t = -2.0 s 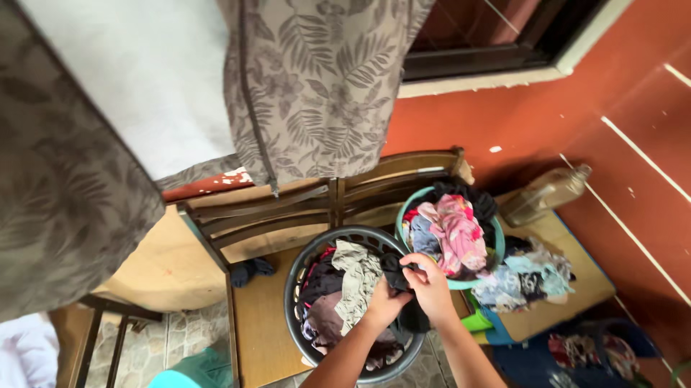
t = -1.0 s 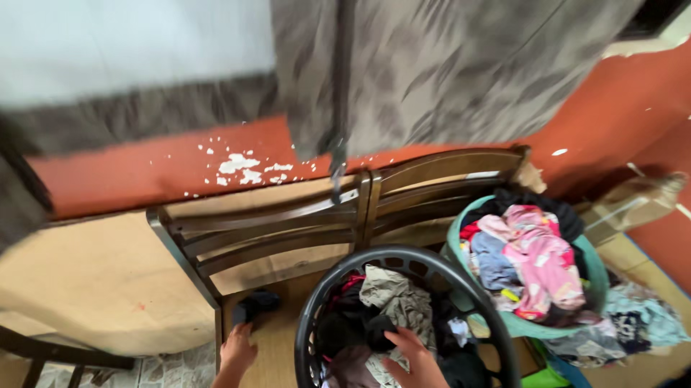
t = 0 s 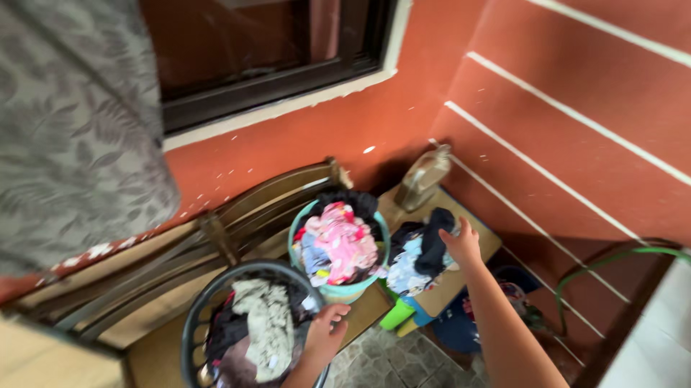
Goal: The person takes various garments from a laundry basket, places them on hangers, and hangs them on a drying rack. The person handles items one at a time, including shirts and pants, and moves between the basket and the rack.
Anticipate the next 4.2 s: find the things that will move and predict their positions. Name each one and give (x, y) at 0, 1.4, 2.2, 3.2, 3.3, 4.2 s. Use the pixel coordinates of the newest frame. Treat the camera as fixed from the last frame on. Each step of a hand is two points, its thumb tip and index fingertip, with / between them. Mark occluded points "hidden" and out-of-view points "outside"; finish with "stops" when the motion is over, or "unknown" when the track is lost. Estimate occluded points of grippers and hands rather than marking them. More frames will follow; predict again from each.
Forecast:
dark navy sock: (434, 242) (439, 279) stops
light gray-green garment: (267, 323) (328, 343) (447, 250) stops
brown shorts: (238, 364) (238, 364) (238, 364) (278, 385) (266, 379) (249, 296)
left hand: (345, 324)/(346, 309) (283, 381)/(279, 351) (249, 367)/(237, 334) outside outside/(194, 378) (146, 299)/(161, 283)
right hand: (441, 232)/(464, 216) (334, 321)/(338, 302) (317, 347)/(305, 331) (273, 353)/(275, 350) (265, 335)/(265, 331) (345, 273)/(348, 257)

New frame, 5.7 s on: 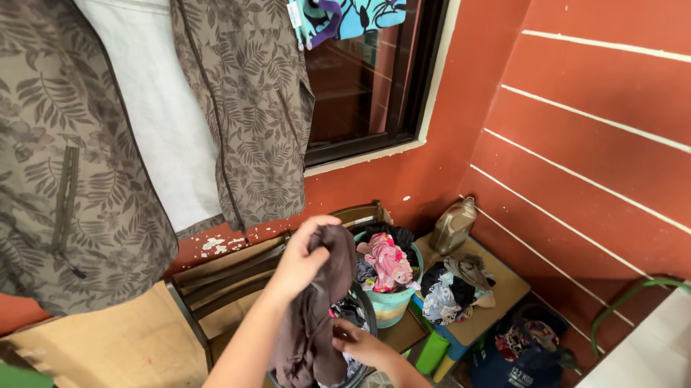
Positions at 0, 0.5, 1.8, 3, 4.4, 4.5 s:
brown shorts: (315, 307) (326, 308) outside outside outside outside
left hand: (323, 255)/(337, 223) (322, 257)/(337, 222) (376, 341)/(384, 340) outside outside outside
right hand: (336, 343)/(332, 327) (396, 359)/(395, 352) (435, 387)/(441, 378) outside unknown

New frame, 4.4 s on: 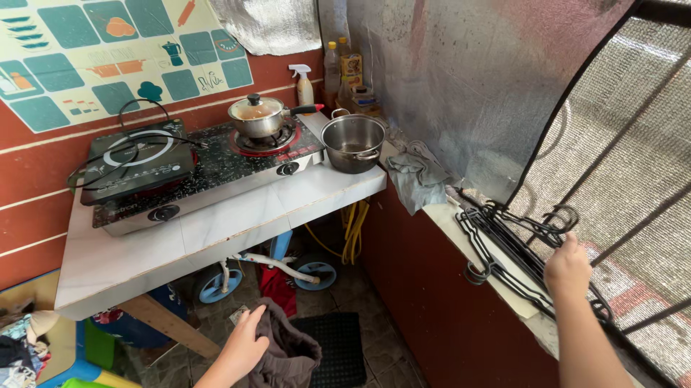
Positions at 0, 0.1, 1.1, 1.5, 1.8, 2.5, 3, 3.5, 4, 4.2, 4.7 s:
brown shorts: (281, 354) (283, 351) (275, 357) (224, 359) outside outside outside outside outside outside outside
black plastic hanger: (545, 253) (549, 252) (465, 278) (312, 247) (167, 351) outside outside outside outside outside outside
left hand: (263, 339)/(262, 307) (262, 341)/(260, 308) (240, 340)/(242, 305) (160, 351)/(182, 302) outside/(82, 345) outside outside outside outside outside outside
right hand: (558, 245)/(568, 234) (557, 243)/(570, 231) (481, 271)/(477, 256) (320, 277)/(314, 282) (206, 354)/(200, 357) outside outside outside outside outside (46, 375)/(37, 361)

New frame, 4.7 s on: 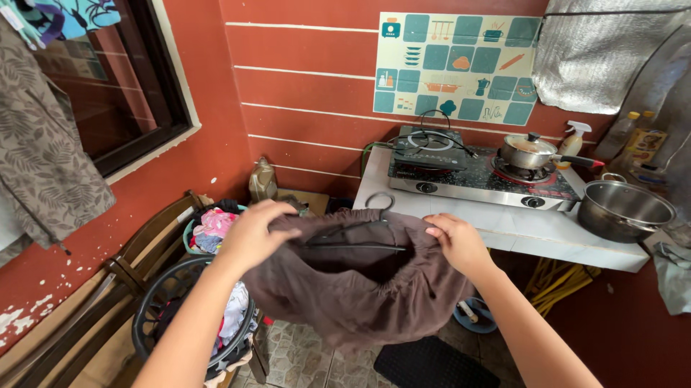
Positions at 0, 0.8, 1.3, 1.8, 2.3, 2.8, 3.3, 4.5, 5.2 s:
brown shorts: (356, 282) (359, 299) (428, 300) outside hidden outside hidden hidden hidden
black plastic hanger: (362, 228) (385, 214) (448, 229) hidden hidden hidden hidden hidden hidden
black garment: (171, 315) (171, 315) (171, 315) (171, 315) (171, 315) (171, 315) (171, 315) (177, 317) (264, 315)
left hand: (293, 231)/(293, 215) (329, 224)/(321, 211) (390, 222)/(385, 207) outside outside (534, 241)/(545, 185) (274, 293)/(260, 262) (185, 320)/(172, 320) (173, 342)/(178, 339)
right hand: (430, 228)/(426, 220) (430, 226)/(434, 219) (520, 295)/(531, 287) unknown

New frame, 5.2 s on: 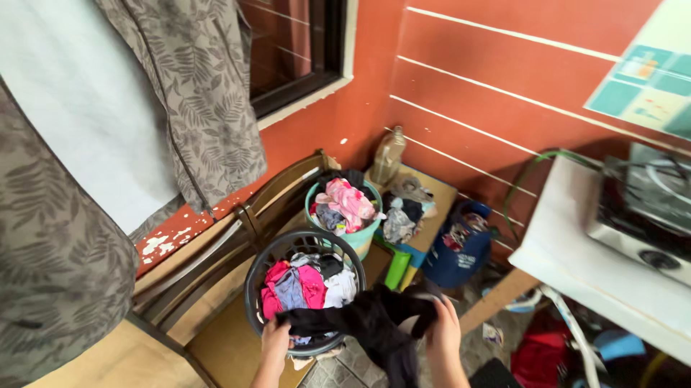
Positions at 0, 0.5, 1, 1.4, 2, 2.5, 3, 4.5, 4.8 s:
black garment: (373, 323) (447, 302) (416, 180) (405, 203) stops
lavender long-sleeved shirt: (289, 291) (289, 291) (289, 291) (297, 286) (293, 281) (345, 260) (444, 257) outside outside
left hand: (288, 320)/(291, 316) (320, 315)/(308, 298) (323, 284)/(313, 268) (293, 304)/(282, 290) (308, 301)/(296, 293) (323, 244)/(313, 236) (386, 215)/(397, 210) outside outside
right hand: (434, 300)/(432, 295) (458, 263)/(458, 257) (432, 189)/(442, 184) (361, 233)/(363, 213) (337, 296)/(336, 283) (357, 247)/(349, 250) (482, 233)/(483, 228) outside outside

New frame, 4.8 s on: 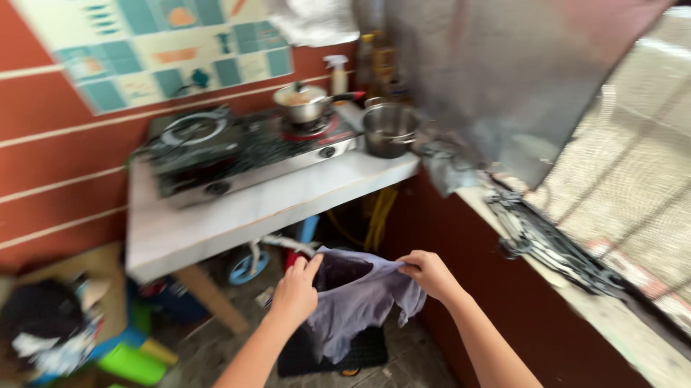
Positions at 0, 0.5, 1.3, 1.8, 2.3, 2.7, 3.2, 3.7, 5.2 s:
lavender long-sleeved shirt: (356, 300) (366, 272) (303, 274) (254, 296) (205, 361) (142, 334) (148, 350) (111, 357) (306, 242)
black plastic hanger: hidden hidden (552, 214) (323, 276) (248, 276) (229, 242) (171, 258) (123, 269) (308, 93)
left hand: (310, 288)/(321, 255) (336, 267)/(358, 240) (274, 252)/(284, 218) (230, 281)/(244, 236) (181, 286)/(192, 264) (132, 273)/(124, 269) (46, 324)/(39, 320) (48, 336)/(41, 337) (317, 325)/(315, 272)
right hand: (400, 273)/(398, 265) (553, 262)/(557, 255) (556, 234)/(556, 229) (372, 285)/(362, 268) (282, 289)/(269, 279) (228, 303)/(215, 291) (249, 277)/(239, 264) (172, 261)/(157, 248) (403, 174)/(405, 166)

